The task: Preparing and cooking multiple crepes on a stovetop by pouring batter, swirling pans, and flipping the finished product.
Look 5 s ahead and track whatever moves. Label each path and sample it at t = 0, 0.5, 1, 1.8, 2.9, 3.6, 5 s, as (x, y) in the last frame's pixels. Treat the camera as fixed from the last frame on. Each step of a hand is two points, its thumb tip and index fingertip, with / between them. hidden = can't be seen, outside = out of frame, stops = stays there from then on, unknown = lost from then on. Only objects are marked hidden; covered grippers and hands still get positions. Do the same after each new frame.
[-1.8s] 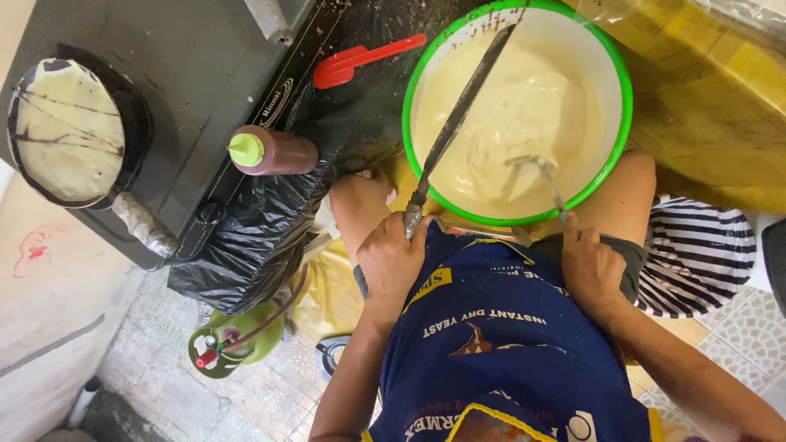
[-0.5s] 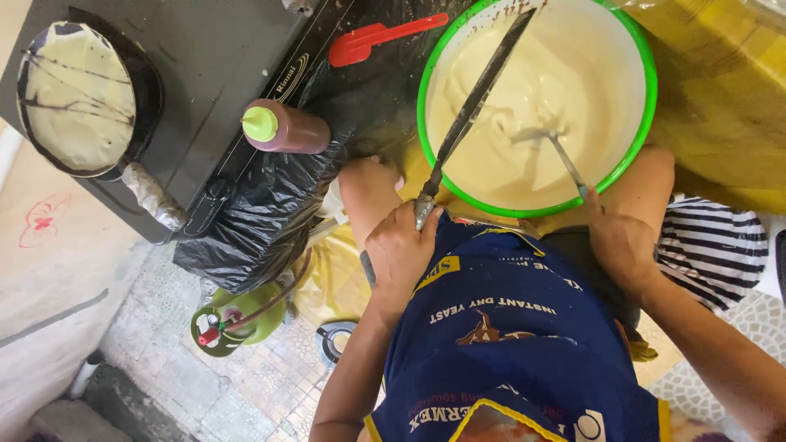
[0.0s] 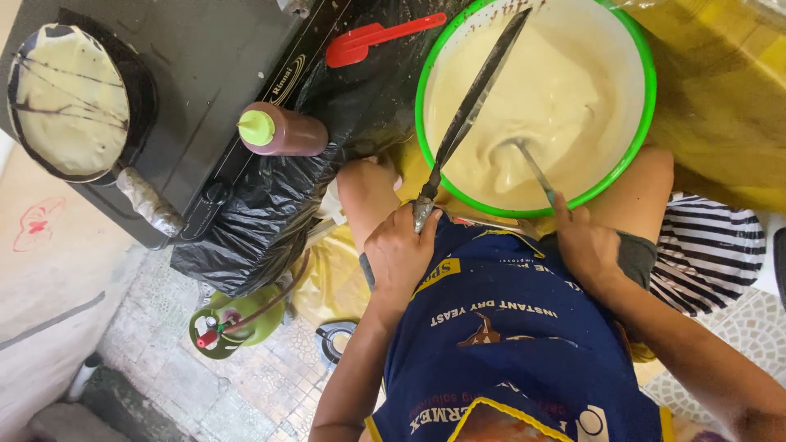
ladle with green handle: (539, 174) (510, 94) (495, 161) (510, 136) (563, 181) (556, 126) (552, 173)
right hand: (571, 219)/(559, 193) (532, 144)/(526, 119) (529, 220)/(520, 184) (546, 177)/(532, 155) (599, 234)/(593, 205) (584, 181)/(574, 153) (583, 224)/(567, 195)

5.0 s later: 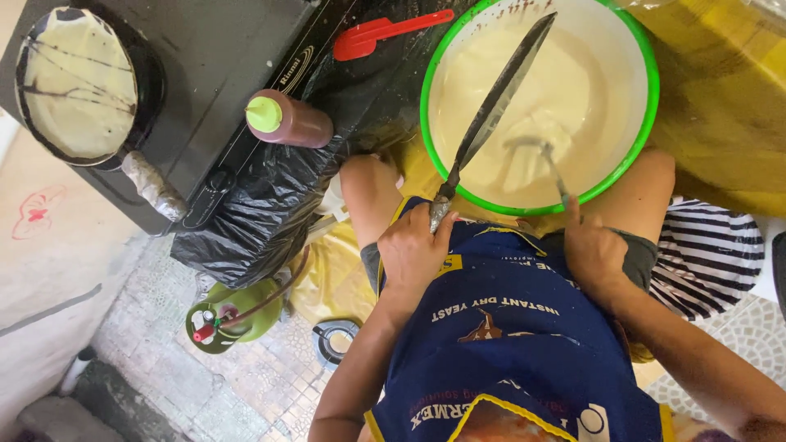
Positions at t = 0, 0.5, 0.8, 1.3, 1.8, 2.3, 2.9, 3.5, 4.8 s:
black crepe pan with wrapped handle: (504, 93) (503, 94) (503, 93) (501, 94) (507, 95) (460, 89) (93, 115) (92, 109) (110, 77)
black crepe pan with wrapped handle: (77, 85) (77, 85) (77, 85) (77, 85) (77, 85) (77, 85) (109, 21) outside outside
ladle with green handle: (555, 174) (552, 97) (517, 107) (559, 184) (581, 197) (595, 185) hidden hidden (594, 215)
crepe with chocolate stripes: (77, 85) (77, 85) (77, 85) (77, 85) (77, 85) (77, 85) (98, 29) outside hidden
left hand: (459, 212)/(428, 214) (460, 212)/(428, 214) (459, 212)/(429, 215) (450, 211)/(429, 214) (459, 213)/(437, 217) (448, 202)/(454, 214) (214, 291)/(237, 282) (159, 190)/(189, 196) (369, 178)/(332, 155)
right hand: (586, 225)/(570, 196) (573, 153)/(568, 123) (546, 155)/(538, 125) (588, 229)/(589, 203) (577, 188)/(623, 183) (608, 197)/(630, 201) (244, 187)/(259, 179) (282, 57)/(258, 70) outside

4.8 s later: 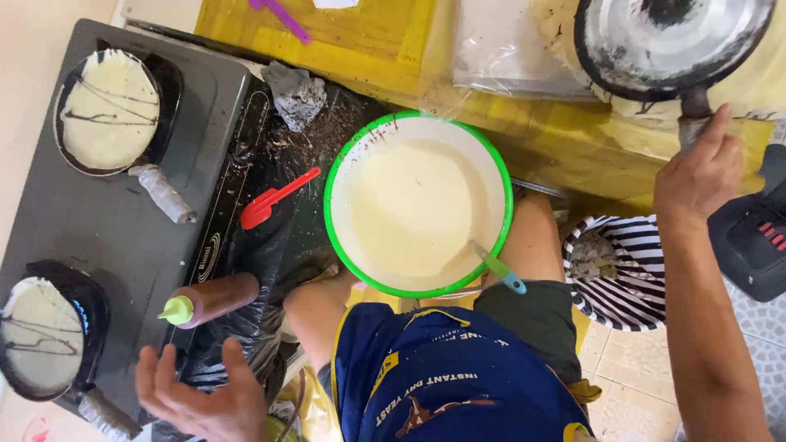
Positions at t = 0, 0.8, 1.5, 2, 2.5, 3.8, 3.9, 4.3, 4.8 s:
black crepe pan with wrapped handle: (673, 27) (416, 25) outside outside outside outside outside (256, 294) (359, 252)
chocolate squeeze bottle with green cap: (211, 300) (211, 300) (211, 300) (211, 300) (211, 300) (211, 300) (201, 300) (327, 262) (456, 287)
crepe with chocolate stripes: hidden (619, 39) (624, 51) (632, 62) (596, 57) stops
left hand: (231, 340)/(172, 350) (521, 195)/(494, 169) (533, 132)/(506, 114) (545, 136)/(521, 115) (577, 84)/(551, 70) outside outside (311, 380)/(316, 379) (379, 338)/(383, 340)
right hand: (696, 151)/(726, 108) (518, 143)/(479, 184) (617, 74)/(638, 77) (685, 88)/(695, 83) (736, 92)/(738, 47) (270, 317)/(241, 258) (230, 328)/(216, 265) (325, 270)/(328, 216) (451, 286)/(458, 247)

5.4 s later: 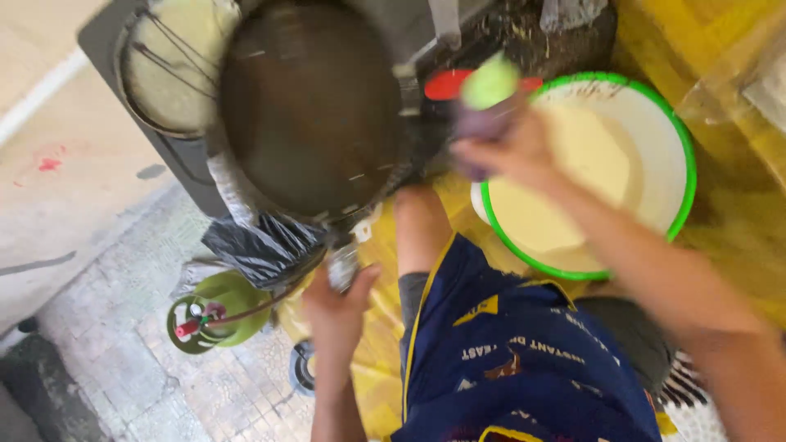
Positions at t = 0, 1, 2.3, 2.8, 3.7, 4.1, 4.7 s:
black crepe pan with wrapped handle: (309, 110) (550, 154) (573, 133) (643, 160) (661, 182) (663, 194) (592, 169)
ladle with green handle: hidden (658, 225) (702, 172) (691, 201) (750, 202) (753, 200) (663, 245)
chocolate squeeze bottle with green cap: (486, 120) (375, 135) stops
left hand: (379, 272)/(356, 264) (495, 242)/(472, 252) (516, 234)/(516, 242) (580, 214)/(565, 238) (567, 257)/(553, 267) (569, 262)/(553, 271) (511, 229)/(493, 223)
right hand: (467, 153)/(486, 96) (711, 265)/(713, 268) (771, 258)/outside (754, 289)/(777, 250) (781, 285)/outside (783, 283)/outside (695, 288)/(699, 281)

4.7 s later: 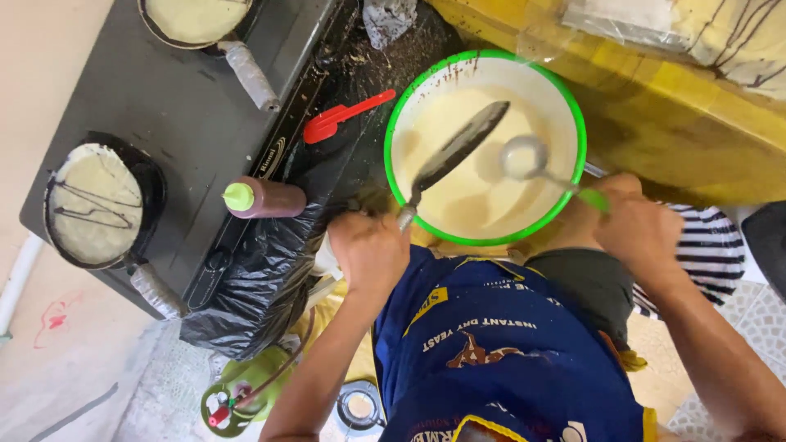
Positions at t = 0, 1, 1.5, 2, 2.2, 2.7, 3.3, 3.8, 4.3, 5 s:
black crepe pan with wrapped handle: (462, 145) (429, 153) (216, 11) outside (159, 103) stops
black crepe pan with wrapped handle: (196, 15) (196, 15) outside outside (562, 6) outside outside (156, 220) (256, 228) (454, 173)
ladle with green handle: (562, 183) (550, 230) stops
chocolate squeeze bottle with green cap: (265, 198) (265, 198) (265, 198) (265, 198) (265, 198) (265, 198) (265, 198) (298, 183) (335, 167) (553, 188)
crepe with chocolate stripes: (196, 15) (196, 15) outside outside (562, 6) hidden hidden hidden hidden hidden
left hand: (409, 229)/(391, 231) (438, 239)/(440, 258) (333, 141)/(345, 151) (244, 59)/(267, 68) (200, 76)/(251, 65) (353, 181)/(409, 194) (435, 185)/(455, 182) (336, 279)/(331, 279) (333, 331)/(339, 337) (441, 268)/(440, 283)
right hand: (609, 210)/(613, 201) (432, 142)/(423, 127) (226, 12)/(223, 32) (572, 99)/(533, 92) (637, 121)/(593, 112) outside outside (343, 212)/(344, 218) (334, 178)/(348, 129) (540, 219)/(568, 174)

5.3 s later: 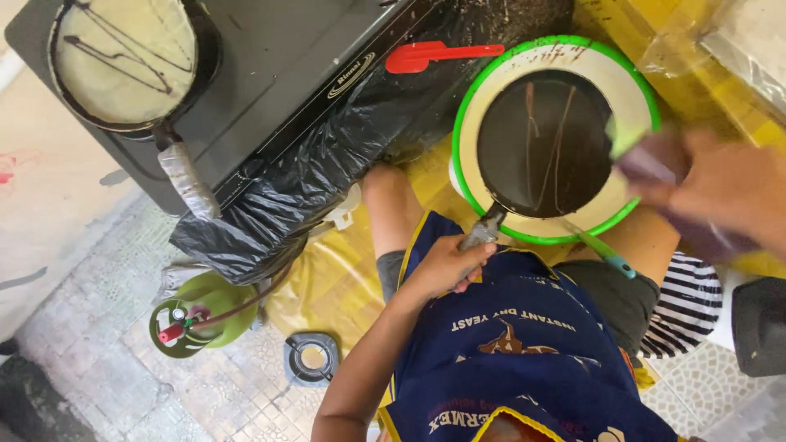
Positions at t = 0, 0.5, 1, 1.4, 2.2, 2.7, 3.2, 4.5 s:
black crepe pan with wrapped handle: (545, 144) (99, 131) (503, 125) (515, 115) (526, 100) (530, 82) (602, 144) (581, 137)
ladle with green handle: (597, 246) (597, 246) (583, 227) (637, 183) (647, 148) (675, 136) (682, 152) (609, 211)
chocolate squeeze bottle with green cap: (675, 190) (354, 115) (347, 106) stops
left hand: (488, 247)/(479, 263) (316, 303)/(322, 298) (456, 237)/(438, 252) (456, 207)/(430, 222) (474, 173)/(466, 203) (482, 205)/(486, 219) (532, 183)/(517, 213) (471, 206)/(452, 206)
right hand: (633, 198)/(686, 161) (350, 150)/(367, 89) (603, 231)/(615, 234) (700, 222)/(705, 228) (702, 215)/(716, 177) (745, 220)/(762, 175) (722, 228)/(748, 195) (635, 245)/(642, 245)

